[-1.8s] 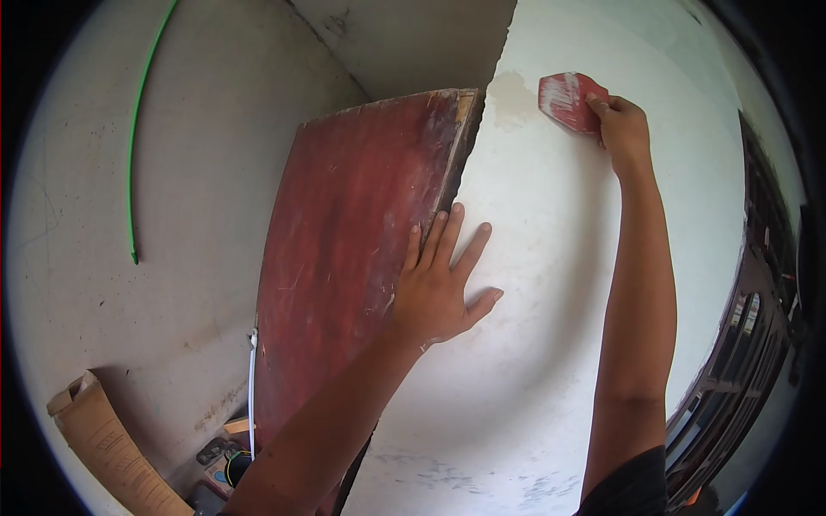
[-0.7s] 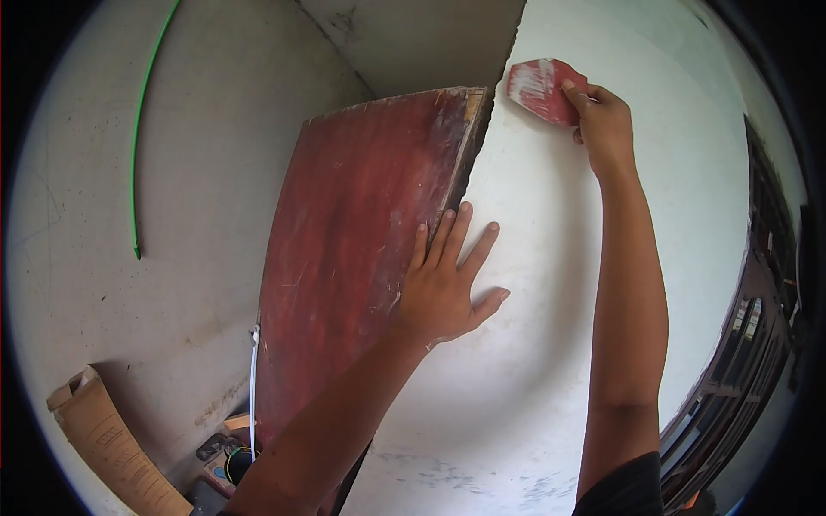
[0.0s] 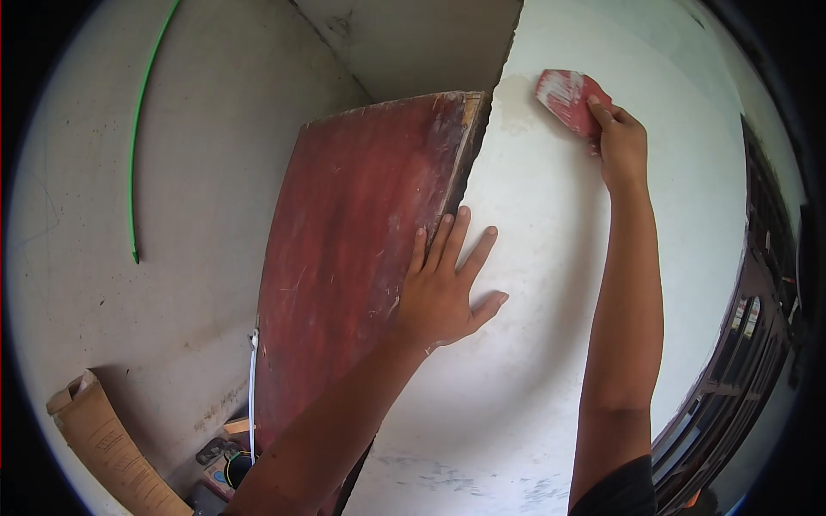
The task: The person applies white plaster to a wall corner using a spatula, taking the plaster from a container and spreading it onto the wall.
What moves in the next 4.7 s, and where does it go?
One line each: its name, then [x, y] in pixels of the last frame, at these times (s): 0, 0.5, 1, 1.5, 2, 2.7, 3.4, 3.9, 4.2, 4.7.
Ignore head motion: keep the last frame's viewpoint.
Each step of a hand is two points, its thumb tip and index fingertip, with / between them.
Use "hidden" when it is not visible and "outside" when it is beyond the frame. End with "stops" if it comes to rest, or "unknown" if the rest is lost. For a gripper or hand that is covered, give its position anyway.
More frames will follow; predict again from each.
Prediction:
red plastic spatula: [572, 103] [548, 108] [575, 128] [597, 150] [406, 496] outside outside outside outside outside
right hand: [591, 97]/[586, 110] [565, 103]/[571, 116] [594, 123]/[596, 134] [618, 150]/[610, 161] [423, 495]/[415, 488] outside outside outside outside outside

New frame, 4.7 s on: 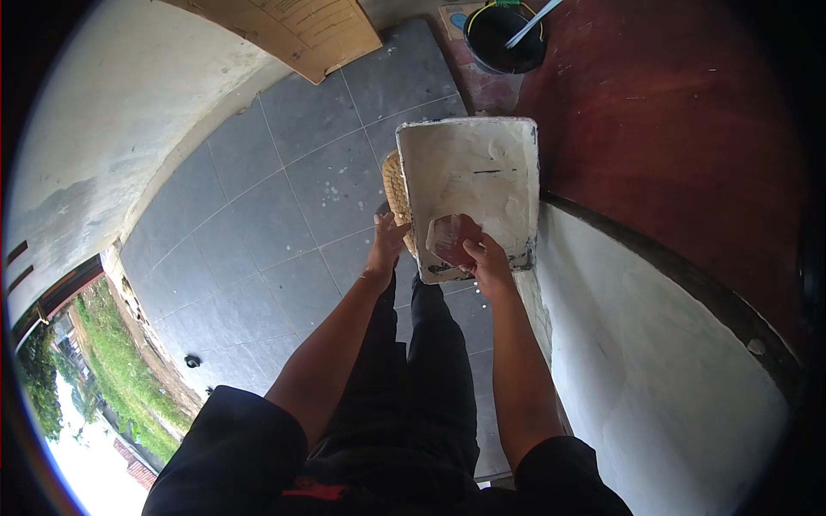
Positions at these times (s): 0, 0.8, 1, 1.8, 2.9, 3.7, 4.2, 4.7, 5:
red plastic spatula: [454, 240] [576, 335] hidden hidden hidden hidden hidden hidden hidden
left hand: [375, 213]/[394, 213] [369, 231]/[402, 208] [476, 155]/[521, 117] unknown
right hand: [464, 240]/[462, 234] [626, 364]/[596, 314] unknown

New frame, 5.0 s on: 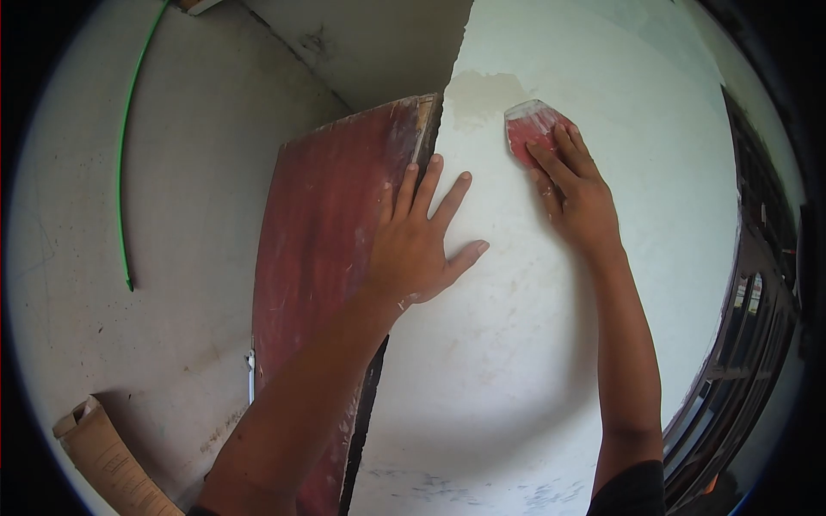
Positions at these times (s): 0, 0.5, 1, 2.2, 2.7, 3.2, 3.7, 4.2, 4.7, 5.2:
red plastic spatula: [537, 133] [525, 123] [511, 113] [572, 122] [555, 95] [558, 94] [572, 101] [570, 89] [576, 100] [573, 82]
right hand: [535, 168]/[529, 140] [529, 162]/[520, 136] [516, 151]/[508, 123] [576, 169]/[567, 139] [579, 86]/[574, 98] [581, 81]/[579, 94] [596, 93]/[596, 107] [595, 83]/[586, 93] [599, 90]/[598, 103] [598, 76]/[591, 85]

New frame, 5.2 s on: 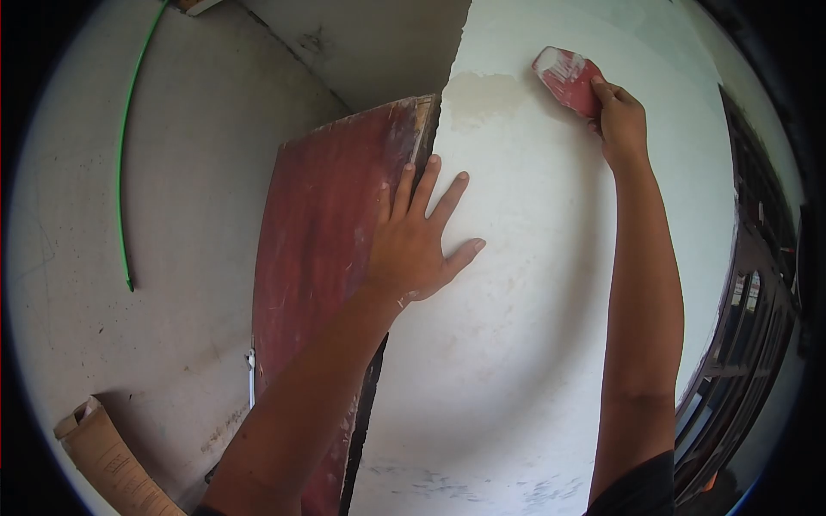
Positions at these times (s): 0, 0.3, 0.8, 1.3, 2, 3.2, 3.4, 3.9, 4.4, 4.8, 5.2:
red plastic spatula: [569, 83] [575, 93] [536, 84] [506, 87] [554, 107] [495, 96] [549, 117] [525, 102] [509, 102] [576, 138] [442, 480]
right hand: [595, 76]/[588, 85] [598, 83]/[590, 93] [565, 73]/[559, 85] [535, 69]/[534, 83] [574, 95]/[569, 109] [524, 81]/[527, 96] [573, 105]/[575, 118] [550, 87]/[554, 101] [534, 90]/[538, 105] [605, 130]/[593, 143] [470, 471]/[458, 474]

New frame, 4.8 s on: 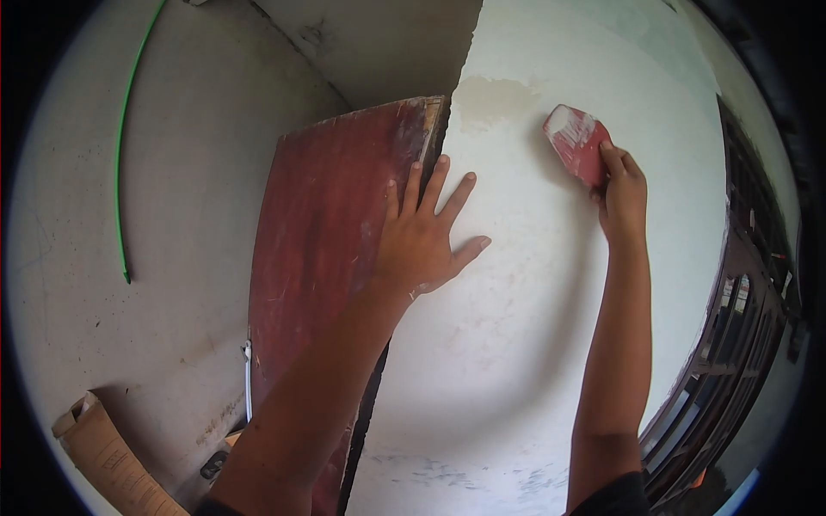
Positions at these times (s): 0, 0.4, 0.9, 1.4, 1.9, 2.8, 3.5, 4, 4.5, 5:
red plastic spatula: [577, 144] [444, 467] outside outside outside outside outside [333, 495] [592, 144] [546, 112]
left hand: [482, 238]/[469, 175] [363, 443]/[328, 390] outside outside outside outside outside outside [486, 262]/[472, 197] [508, 233]/[499, 168]
right hand: [605, 139]/[593, 149] [471, 457]/[459, 461] outside outside outside outside outside [361, 487]/[340, 487] [632, 164]/[598, 149] [539, 140]/[547, 113]

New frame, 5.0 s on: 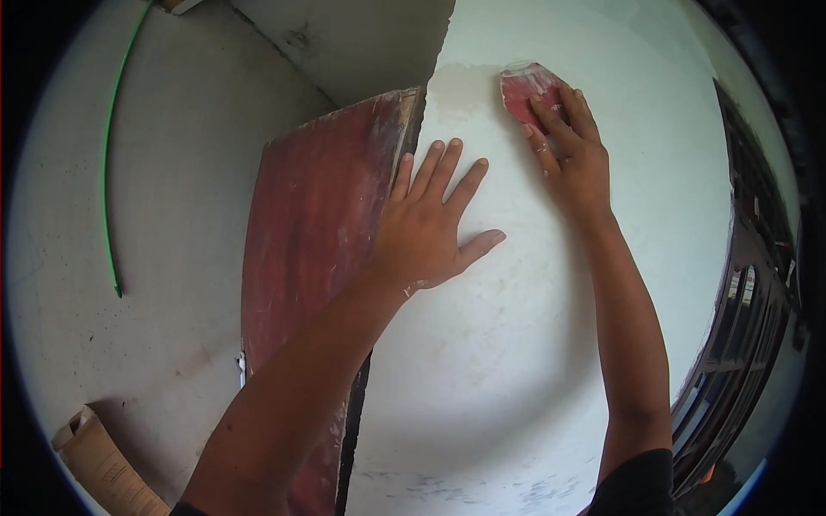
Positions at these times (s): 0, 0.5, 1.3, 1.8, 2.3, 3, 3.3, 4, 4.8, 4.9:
red plastic spatula: [532, 95] [549, 115] [535, 103] [532, 105] [523, 100] [554, 129] [542, 96] [560, 120] [525, 99] [541, 122]
right hand: [525, 127]/[533, 97] [540, 147]/[545, 119] [535, 138]/[536, 109] [532, 141]/[534, 111] [527, 134]/[526, 105] [552, 163]/[553, 136] [546, 128]/[545, 99] [559, 153]/[561, 125] [525, 133]/[526, 104] [542, 156]/[542, 127]

